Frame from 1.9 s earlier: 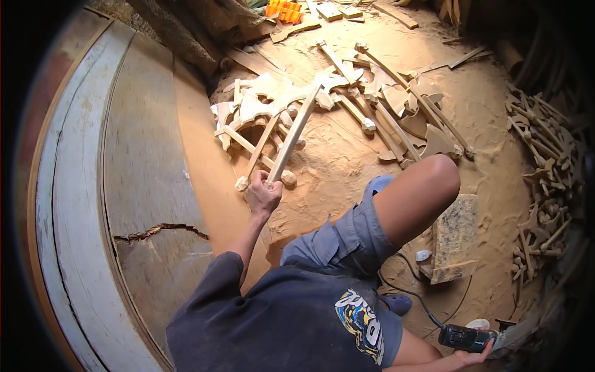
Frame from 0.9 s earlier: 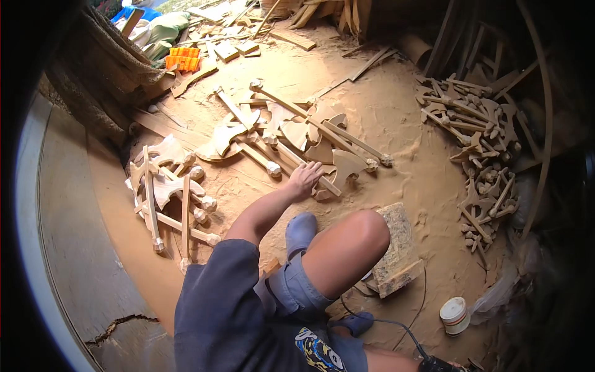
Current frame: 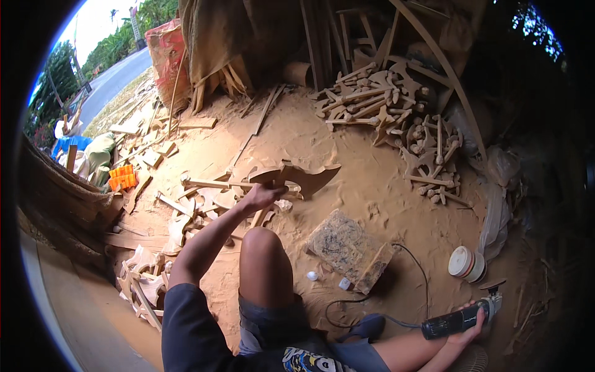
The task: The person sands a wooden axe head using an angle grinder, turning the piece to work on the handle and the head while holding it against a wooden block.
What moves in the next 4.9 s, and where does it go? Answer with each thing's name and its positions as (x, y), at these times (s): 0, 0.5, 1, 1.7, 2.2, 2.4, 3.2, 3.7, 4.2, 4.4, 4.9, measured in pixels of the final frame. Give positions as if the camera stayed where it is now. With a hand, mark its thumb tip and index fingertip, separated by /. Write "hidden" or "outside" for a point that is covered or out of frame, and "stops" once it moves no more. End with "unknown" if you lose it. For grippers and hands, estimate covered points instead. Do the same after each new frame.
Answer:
angle grinder: (460, 320) (433, 296) (374, 281) (373, 271) (374, 271) (374, 273) (402, 279) (430, 292) (378, 273) (350, 264) (328, 254)
wooden axe with broad curved blade: (279, 184) (346, 245) (322, 251) (321, 248) (322, 249) (324, 248) (337, 243) (372, 245) (333, 249) (359, 249) (350, 245)
left hand: (285, 189)/(283, 190) (343, 251)/(340, 246) (337, 260)/(333, 256) (340, 257)/(336, 254) (339, 257)/(335, 253) (340, 256)/(337, 253) (330, 248)/(330, 240) (363, 242)/(353, 233) (298, 241)/(300, 252) (304, 246)/(307, 259) (300, 245)/(302, 256)
right hand: (483, 309)/(478, 302) (442, 275)/(457, 271) (360, 269)/(381, 250) (360, 261)/(381, 244) (361, 259)/(384, 243) (359, 263)/(381, 246) (396, 263)/(416, 254) (437, 271)/(451, 269) (366, 260)/(392, 243) (340, 267)/(357, 240) (320, 260)/(330, 234)

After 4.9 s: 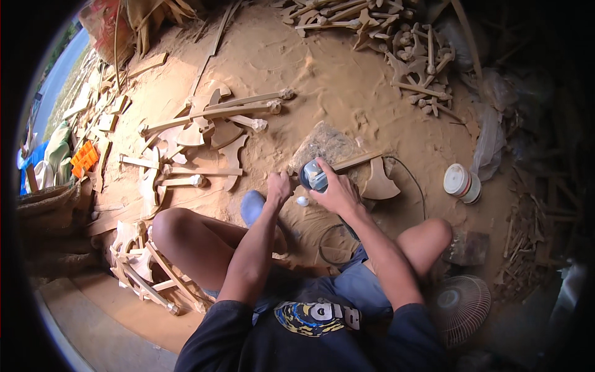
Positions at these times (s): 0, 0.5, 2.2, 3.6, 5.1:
angle grinder: (320, 180) (368, 168) (456, 196) (356, 196) (371, 192)
wooden axe with broad curved blade: (344, 166) (329, 173) (361, 187) (337, 190) (336, 185)
left hand: (285, 171)/(288, 183) (288, 172)/(293, 185) (303, 190)/(308, 197) (293, 183)/(298, 200) (286, 178)/(293, 192)
right hand: (312, 189)/(320, 156) (363, 174)/(375, 147) (463, 175)/(483, 173) (349, 204)/(363, 174) (367, 200)/(384, 175)

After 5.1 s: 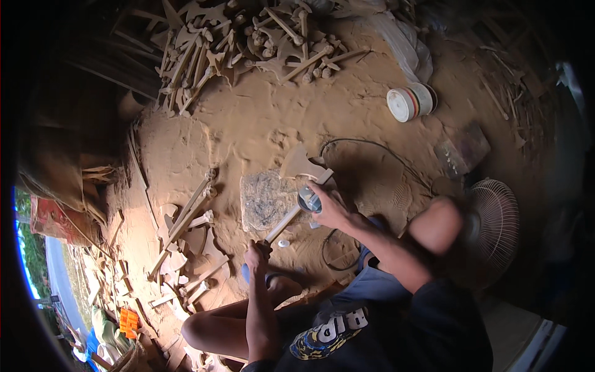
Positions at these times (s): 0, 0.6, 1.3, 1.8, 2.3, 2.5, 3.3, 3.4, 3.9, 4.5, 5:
angle grinder: (313, 201) (347, 165) (380, 173) (341, 196) (291, 231) (286, 232) (270, 218) (270, 217) (290, 238) (350, 188) (317, 211)
wooden axe with broad curved blade: (293, 212) (296, 206) (306, 194) (269, 234) (281, 244) (282, 243) (284, 239) (285, 238) (285, 237) (207, 212) (241, 242)
left hand: (252, 240)/(266, 246) (247, 243)/(263, 250) (305, 224)/(298, 222) (293, 240)/(293, 244) (305, 252)/(306, 258) (305, 252)/(306, 257) (308, 252)/(309, 257) (309, 252)/(311, 254) (310, 253)/(311, 252) (219, 221)/(216, 221) (246, 241)/(249, 238)
right hand: (316, 209)/(311, 178) (341, 174)/(349, 143) (360, 154)/(383, 115) (322, 198)/(328, 152) (292, 243)/(275, 208) (286, 246)/(269, 210) (270, 233)/(254, 192) (270, 233)/(255, 192) (294, 253)/(277, 215) (336, 199)/(343, 153) (307, 225)/(303, 179)

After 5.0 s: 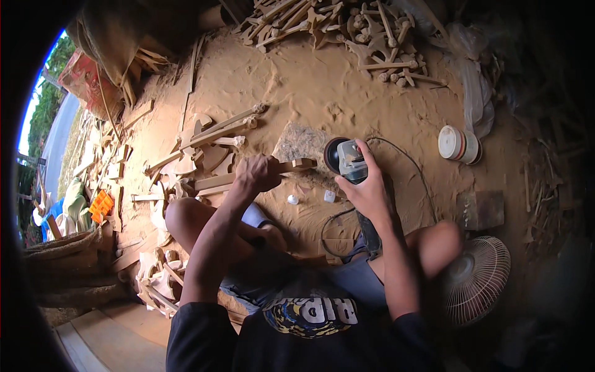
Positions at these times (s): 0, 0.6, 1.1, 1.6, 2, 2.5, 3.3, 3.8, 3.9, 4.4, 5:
angle grinder: (355, 172) (342, 174) (340, 173) (339, 171) (338, 170) (341, 172) (341, 168) (350, 169) (358, 168) (401, 168) (389, 170)
wooden axe with broad curved blade: (265, 171) (263, 172) (264, 173) (266, 175) (267, 177) (263, 172) (262, 174) (261, 173) (256, 166) (264, 136) (259, 121)
left hand: (271, 172)/(273, 171) (270, 171)/(272, 172) (271, 170)/(269, 174) (272, 172)/(269, 174) (273, 174)/(271, 177) (271, 169)/(268, 171) (269, 171)/(267, 173) (267, 173)/(266, 175) (260, 166)/(262, 168) (253, 130)/(252, 126) (263, 101)/(266, 106)
right hand: (341, 179)/(358, 140) (330, 181)/(344, 144) (330, 180)/(343, 141) (329, 179)/(340, 141) (332, 180)/(342, 144) (331, 180)/(343, 142) (333, 176)/(345, 140) (340, 177)/(355, 142) (344, 175)/(361, 139) (387, 166)/(412, 138) (374, 173)/(397, 141)

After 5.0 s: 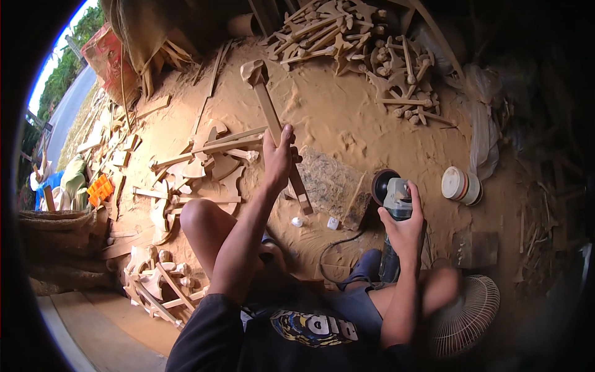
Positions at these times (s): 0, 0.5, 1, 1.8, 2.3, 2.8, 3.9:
angle grinder: (398, 209) (347, 218) (343, 217) (345, 218) (344, 213) (344, 213) (406, 213)
wooden axe with broad curved blade: (281, 144) (291, 155) (294, 154) (296, 154) (296, 152) (296, 155) (322, 159)
left hand: (288, 125)/(289, 130) (291, 128)/(294, 140) (296, 127)/(298, 139) (295, 127)/(298, 141) (298, 127)/(300, 137) (295, 127)/(301, 134) (317, 163)/(326, 156)
right hand: (384, 210)/(408, 183) (336, 227)/(352, 190) (332, 227)/(347, 193) (336, 227)/(349, 190) (336, 225)/(348, 188) (335, 221)/(349, 184) (397, 208)/(421, 184)

